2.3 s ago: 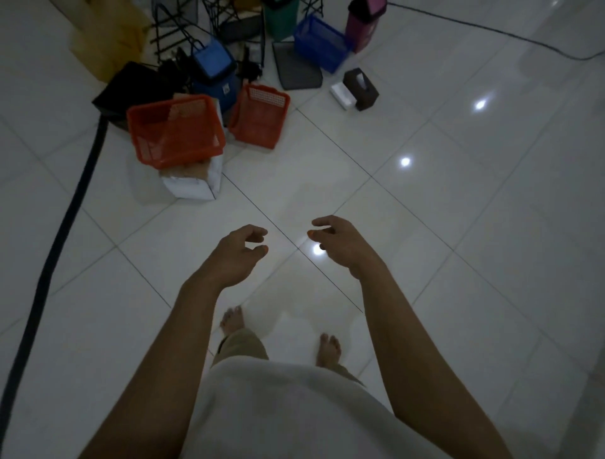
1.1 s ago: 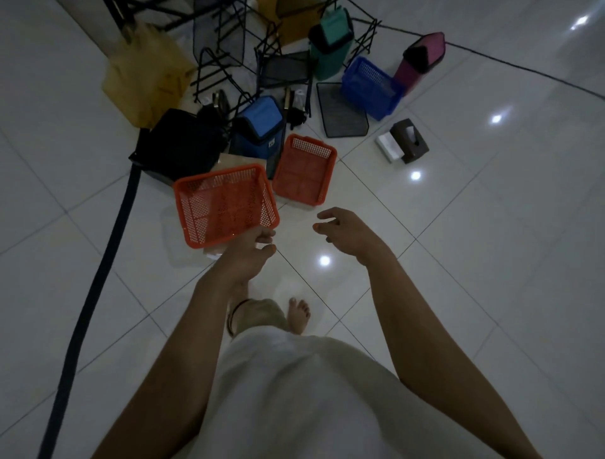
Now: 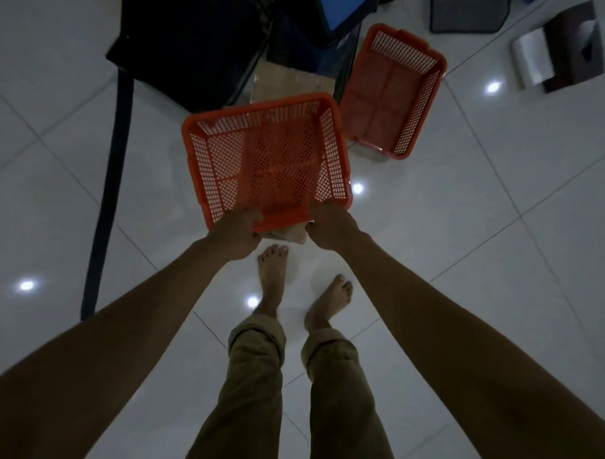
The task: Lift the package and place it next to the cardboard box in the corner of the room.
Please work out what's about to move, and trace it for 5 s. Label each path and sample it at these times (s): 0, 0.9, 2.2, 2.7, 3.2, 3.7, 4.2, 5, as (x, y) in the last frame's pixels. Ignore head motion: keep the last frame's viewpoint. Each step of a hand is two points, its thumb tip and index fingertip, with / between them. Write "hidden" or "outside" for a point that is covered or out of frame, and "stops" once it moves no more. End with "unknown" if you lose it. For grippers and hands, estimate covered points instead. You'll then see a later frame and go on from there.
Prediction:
red plastic basket: (268, 163) (301, 163) (403, 223) (373, 216) (364, 214) (367, 215) (403, 208) (403, 208)
white package with brown printed top: (288, 85) (288, 85) (288, 85) (288, 85) (288, 85) (288, 85) (281, 155) (298, 187)
left hand: (258, 237)/(263, 221) (254, 230)/(269, 216) (330, 236)/(340, 203) (317, 239)/(324, 216) (323, 245)/(334, 220) (324, 238)/(333, 218) (259, 222)/(242, 183) (277, 269)/(291, 251)
right hand: (310, 226)/(308, 214) (345, 230)/(343, 218) (368, 260)/(368, 263) (340, 247)/(344, 242) (345, 267)/(349, 247) (336, 254)/(348, 233) (274, 231)/(298, 200) (291, 230)/(328, 223)

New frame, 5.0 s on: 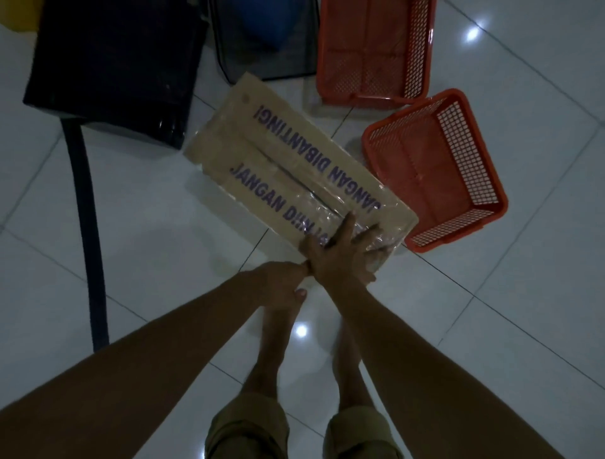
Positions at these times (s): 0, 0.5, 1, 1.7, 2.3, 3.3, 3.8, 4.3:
white package with brown printed top: (299, 175) (312, 198) (304, 225) outside outside outside outside outside
left hand: (305, 293)/(317, 262) (236, 239)/(219, 167) (238, 271)/(199, 190) outside outside outside outside outside
right hand: (307, 234)/(355, 209) (319, 278)/(367, 221) (335, 297)/(391, 234) outside outside outside outside outside

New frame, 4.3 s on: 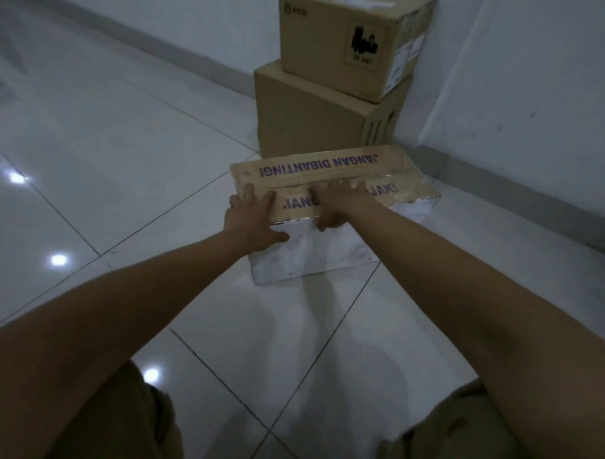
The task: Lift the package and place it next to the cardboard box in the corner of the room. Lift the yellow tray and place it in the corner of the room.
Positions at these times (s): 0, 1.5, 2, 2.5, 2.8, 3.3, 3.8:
white package with brown printed top: (331, 208) (400, 191) (413, 185) (411, 184) (418, 183) (442, 190) (442, 190)
large brown cardboard box: (326, 115) (326, 115) (326, 115) (326, 115) (326, 115) (326, 115) (317, 132)
left hand: (288, 236)/(270, 193) (314, 205)/(335, 182) (361, 210)/(377, 183) (359, 210)/(380, 186) (344, 199)/(367, 172) (287, 170)/(301, 142) (309, 141)/(306, 98)
right hand: (321, 227)/(316, 198) (356, 220)/(369, 184) (395, 201)/(398, 180) (404, 213)/(390, 184) (409, 210)/(403, 181) (355, 163)/(363, 141) (330, 148)/(348, 109)

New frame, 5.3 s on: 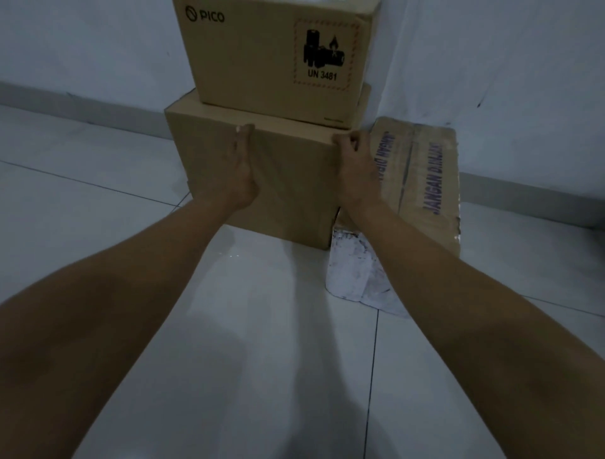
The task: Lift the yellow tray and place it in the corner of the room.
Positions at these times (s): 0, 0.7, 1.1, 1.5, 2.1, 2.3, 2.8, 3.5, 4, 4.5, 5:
large brown cardboard box: (267, 175) (272, 180) (279, 177) (281, 177) (268, 163) (268, 163) (268, 163) (268, 163) (268, 163) hidden hidden
left hand: (252, 179)/(246, 124) (257, 177)/(258, 122) (268, 176)/(262, 127) (285, 156)/(263, 114) outside unknown
right hand: (344, 157)/(336, 137) (341, 150)/(344, 152) (356, 151)/(356, 149) (336, 151)/(344, 138) outside/(238, 12) unknown

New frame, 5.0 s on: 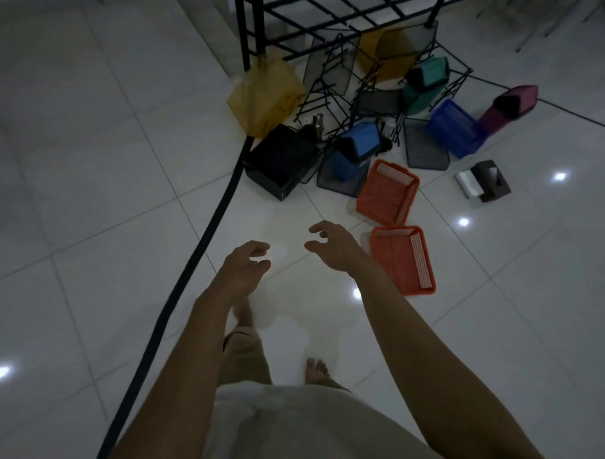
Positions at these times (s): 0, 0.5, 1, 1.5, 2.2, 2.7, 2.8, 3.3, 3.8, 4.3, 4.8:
translucent yellow tray: (267, 96) (267, 96) (267, 96) (267, 96) (267, 96) (273, 94) (273, 95) (270, 99) (270, 100) (269, 93) (279, 56)
left hand: (266, 261)/(270, 246) (216, 137)/(221, 128) (219, 56)/(224, 54) (232, 27)/(238, 30) (262, 64)/(265, 63) (258, 74)/(267, 59) (258, 75)/(268, 59) (257, 78)/(264, 66) (267, 68)/(271, 53) (267, 57)/(272, 44) (270, 13)/outside
right hand: (307, 243)/(310, 231) (249, 137)/(259, 132) (249, 60)/(258, 63) (265, 29)/(273, 35) (278, 68)/(287, 65) (280, 91)/(294, 72) (282, 93)/(297, 75) (286, 90)/(304, 77) (291, 94)/(301, 84) (295, 85)/(303, 75) (308, 37)/(324, 18)

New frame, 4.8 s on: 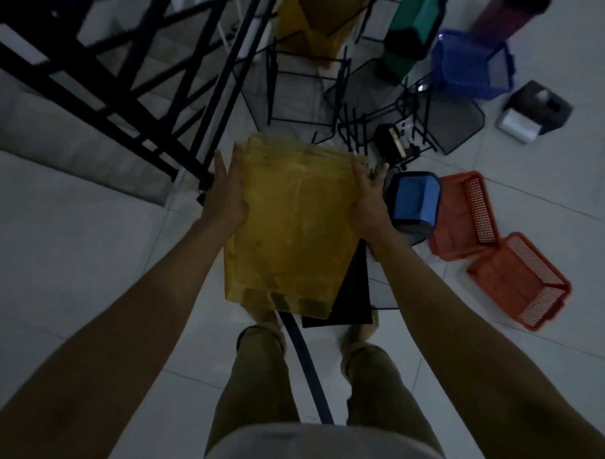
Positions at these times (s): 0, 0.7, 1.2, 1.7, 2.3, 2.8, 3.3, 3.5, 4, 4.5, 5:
translucent yellow tray: (293, 225) (423, 299) (459, 402) outside outside outside outside outside outside outside outside
left hand: (247, 194)/(232, 142) (467, 195)/(484, 123) (579, 348)/(601, 293) outside outside outside outside outside outside outside outside
right hand: (353, 203)/(358, 154) outside outside outside outside outside outside outside outside outside outside

